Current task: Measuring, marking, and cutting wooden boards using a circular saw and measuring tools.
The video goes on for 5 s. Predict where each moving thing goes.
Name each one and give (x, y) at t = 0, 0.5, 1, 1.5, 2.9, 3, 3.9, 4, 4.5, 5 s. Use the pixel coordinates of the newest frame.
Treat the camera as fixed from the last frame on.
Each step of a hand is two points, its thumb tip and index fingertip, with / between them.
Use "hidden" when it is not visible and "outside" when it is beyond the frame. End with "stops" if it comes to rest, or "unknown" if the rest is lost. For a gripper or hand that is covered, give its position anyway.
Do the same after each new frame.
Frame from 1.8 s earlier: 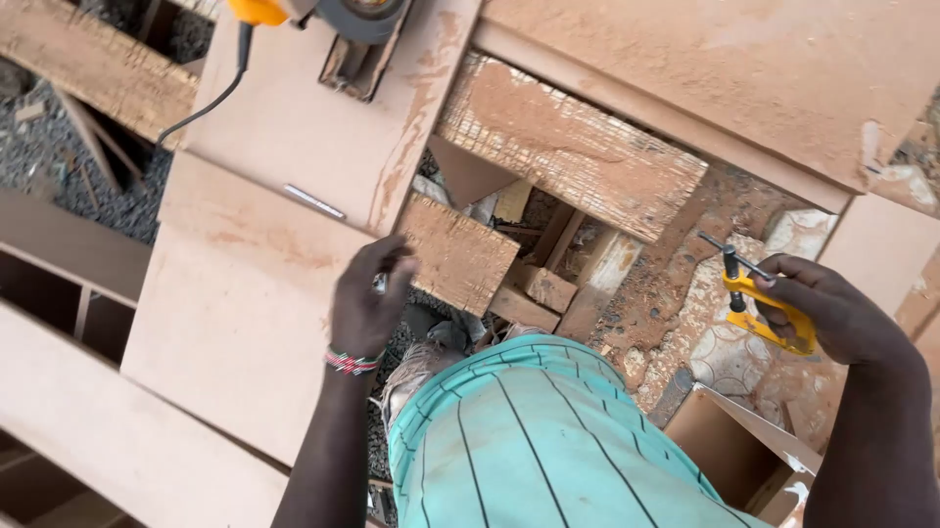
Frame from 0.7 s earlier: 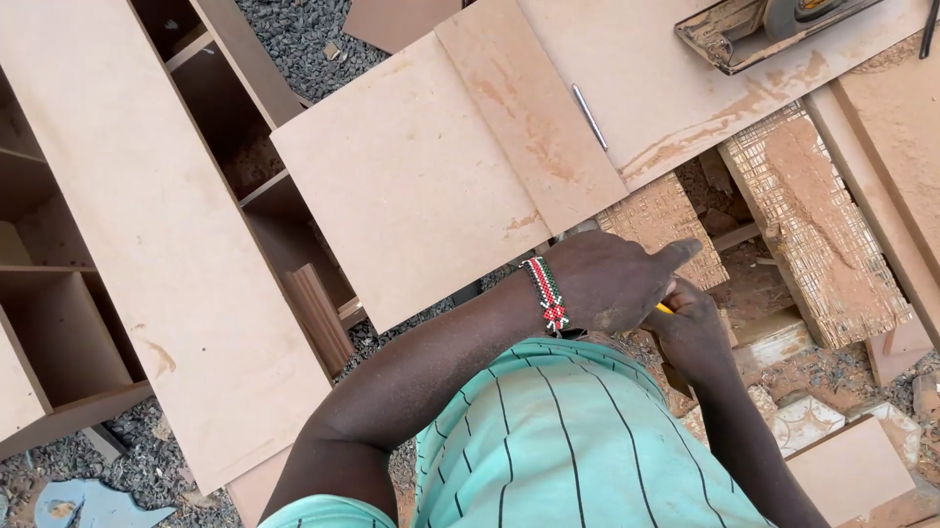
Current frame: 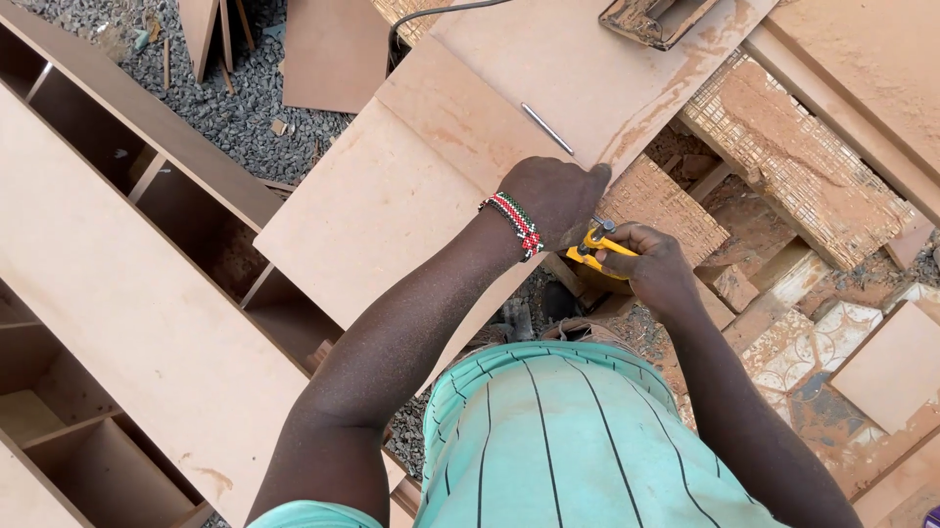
yellow C-clamp: (593, 249) (630, 244) (597, 218) hidden (591, 205) (591, 205) (606, 220) (611, 226) (592, 222) (592, 222)
orange circular saw: (658, 18) (658, 18) (658, 18) (658, 18) (658, 18) (658, 18) (658, 18) (658, 18) outside (620, 20)
left hand: (582, 211)/(597, 178) (627, 234)/(657, 197) (574, 197)/(550, 199) (629, 232)/(599, 240) (564, 251)/(565, 233) (550, 232)/(569, 217) (651, 208)/(623, 207) (647, 212)/(628, 207) (459, 270)/(465, 274) (311, 461)/(335, 451)
right hand: (599, 257)/(599, 239) (594, 225)/(593, 219) (576, 223)/(584, 212) (572, 216)/(577, 205) (570, 218)/(573, 202) (568, 218)/(572, 203) (590, 232)/(620, 215) (596, 239)/(617, 216) outside unknown

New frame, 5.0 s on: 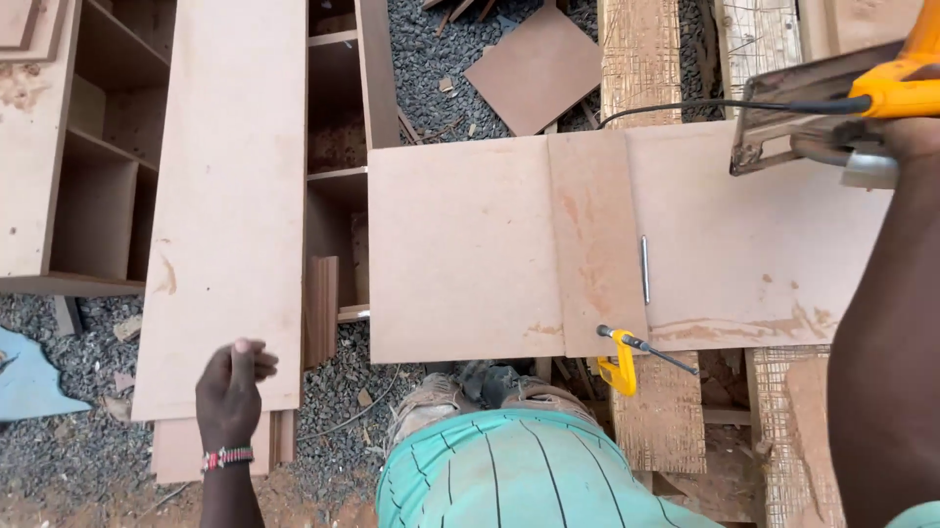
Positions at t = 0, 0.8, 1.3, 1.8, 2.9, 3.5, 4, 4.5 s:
orange circular saw: (763, 220) (221, 281) (478, 413) (509, 429) (504, 426) (501, 411) (498, 389) (497, 351)
left hand: (254, 337)/(275, 346) (422, 147)/(415, 119) (313, 289)/(334, 294) (377, 288)/(367, 253) (469, 357)/(489, 309) (469, 346)/(496, 301) (470, 334)/(470, 277) (454, 347)/(470, 303)

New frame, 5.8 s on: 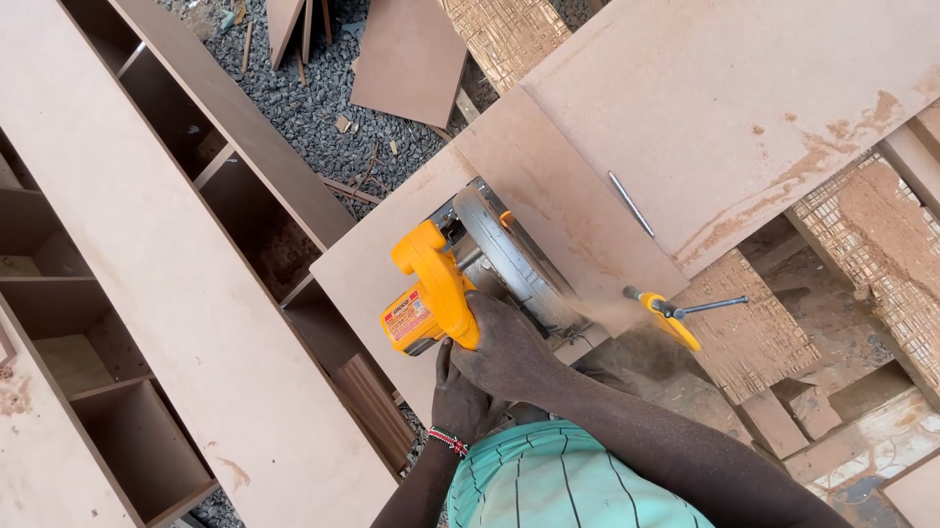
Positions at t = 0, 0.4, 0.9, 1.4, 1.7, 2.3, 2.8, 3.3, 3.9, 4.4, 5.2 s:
orange circular saw: (467, 276) (445, 256) (430, 229) (398, 191) (366, 160) (517, 303) outside (934, 258) outside (932, 286) (932, 286)
square MDF piece: (404, 308) (428, 341) (442, 357) (439, 344) (400, 335) (413, 345) (422, 353) (458, 385) (472, 378) (547, 410) outside
left hand: (513, 387)/(496, 340) (393, 339)/(330, 347) (387, 360)/(359, 334) (355, 335)/(404, 358) (339, 341)/(368, 354) unknown
right hand: (449, 344)/(453, 321) (442, 323)/(444, 303) (426, 293)/(425, 275) (385, 250)/(389, 231) (356, 214)/(361, 201) (622, 403)/(583, 316) outside (939, 283)/outside outside (687, 510)/(662, 503) outside

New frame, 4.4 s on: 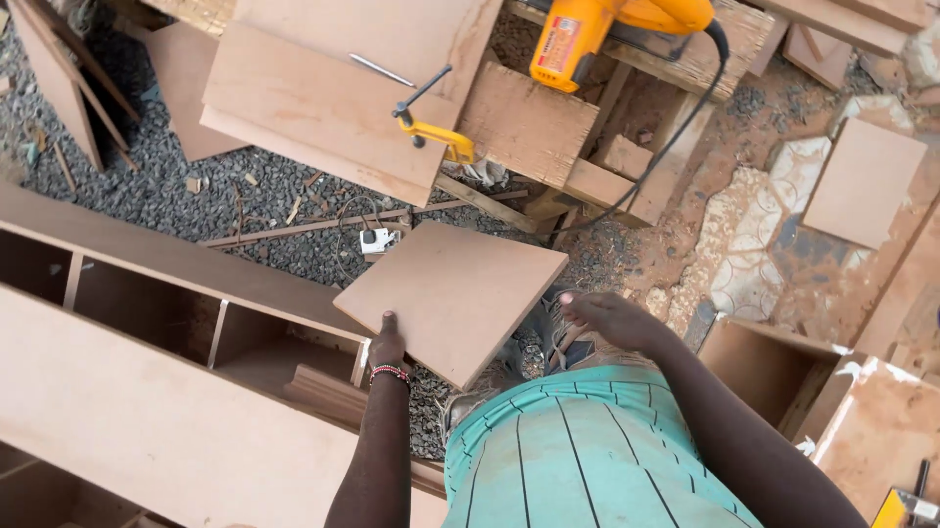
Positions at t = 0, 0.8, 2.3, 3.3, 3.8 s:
square MDF piece: (452, 298) (718, 295) (845, 152) stops
silver pen: (382, 70) (382, 70) (382, 70) (423, 101) (445, 64)
left hand: (401, 307)/(395, 334) (666, 304)/(656, 306) (289, 180)/(282, 171) (408, 91)/(404, 77) (430, 80)/(428, 63)
right hand: (573, 293)/(564, 305) (769, 303)/(748, 307) (396, 122)/(432, 85) (475, 149)/(460, 170) (450, 155)/(443, 117)

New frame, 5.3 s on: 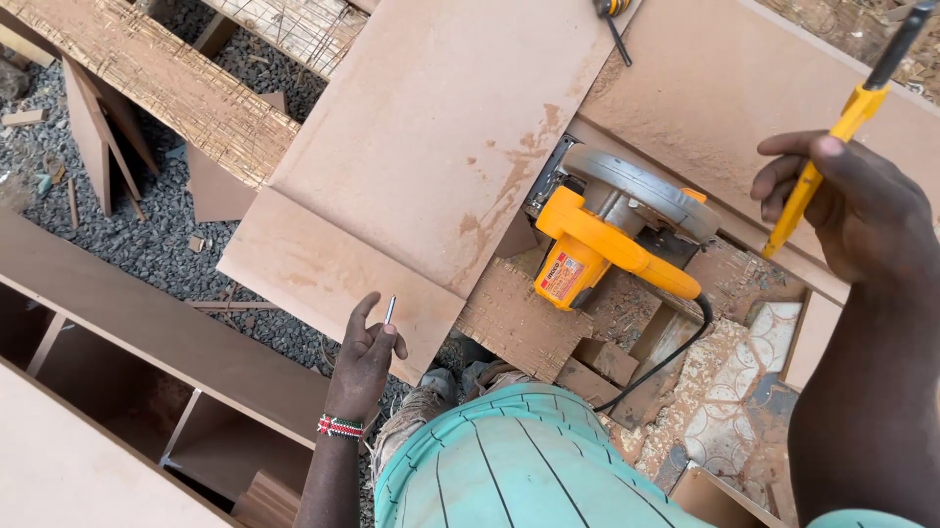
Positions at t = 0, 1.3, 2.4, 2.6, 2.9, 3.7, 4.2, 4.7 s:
yellow C-clamp: (822, 161) (783, 156) stops
long MDF board: (448, 117) (448, 117) (448, 117) (448, 117) (448, 117) (459, 111) (477, 103) (451, 95)
short MDF strip: (345, 279) (345, 279) (346, 280) (338, 280) (357, 244) (805, 113) (779, 127) (779, 127)
silver pen: (388, 312) (816, 102) (726, 67) stops
yellow and black tape measure: (613, 6) (613, 6) outside (629, 9) (679, 85) stops
left hand: (390, 325)/(387, 293) (475, 246)/(483, 232) (413, 262)/(312, 285) (402, 272)/(315, 278) (415, 244)/(330, 230) (354, 283)/(297, 306) (335, 310)/(365, 301) (290, 314)/(307, 317)
right hand: (811, 150)/(756, 159) (795, 148)/(774, 148) outside (629, 30)/outside (660, 100)/(677, 60) (816, 141)/(831, 147) (818, 100)/(814, 94) (502, 288)/(492, 270)

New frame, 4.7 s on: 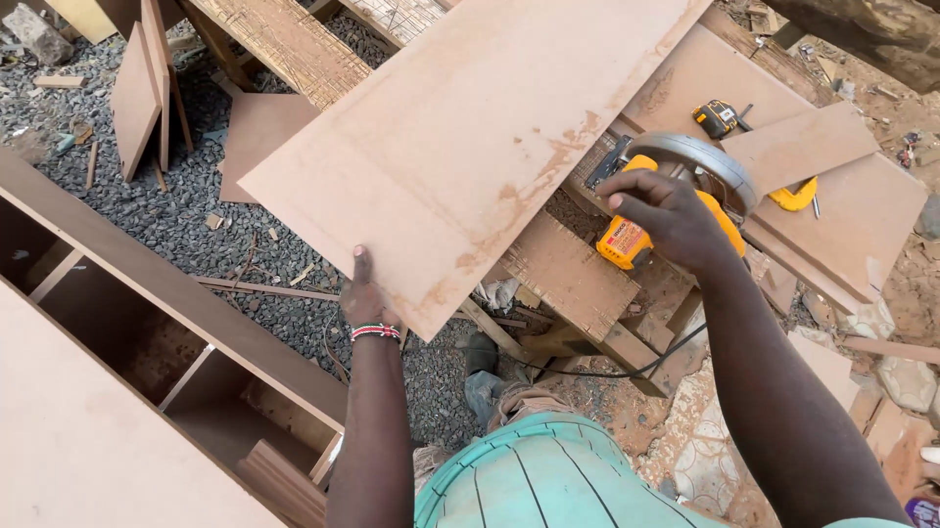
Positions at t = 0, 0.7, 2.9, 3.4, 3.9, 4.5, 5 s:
long MDF board: (507, 110) (377, 300) outside outside outside outside outside
left hand: (352, 261)/(357, 275) outside unknown
right hand: (613, 202)/(600, 191) (515, 269)/(488, 267) (291, 523)/(285, 499) outside/(213, 501) outside outside/(302, 516) (394, 404)/(397, 398)

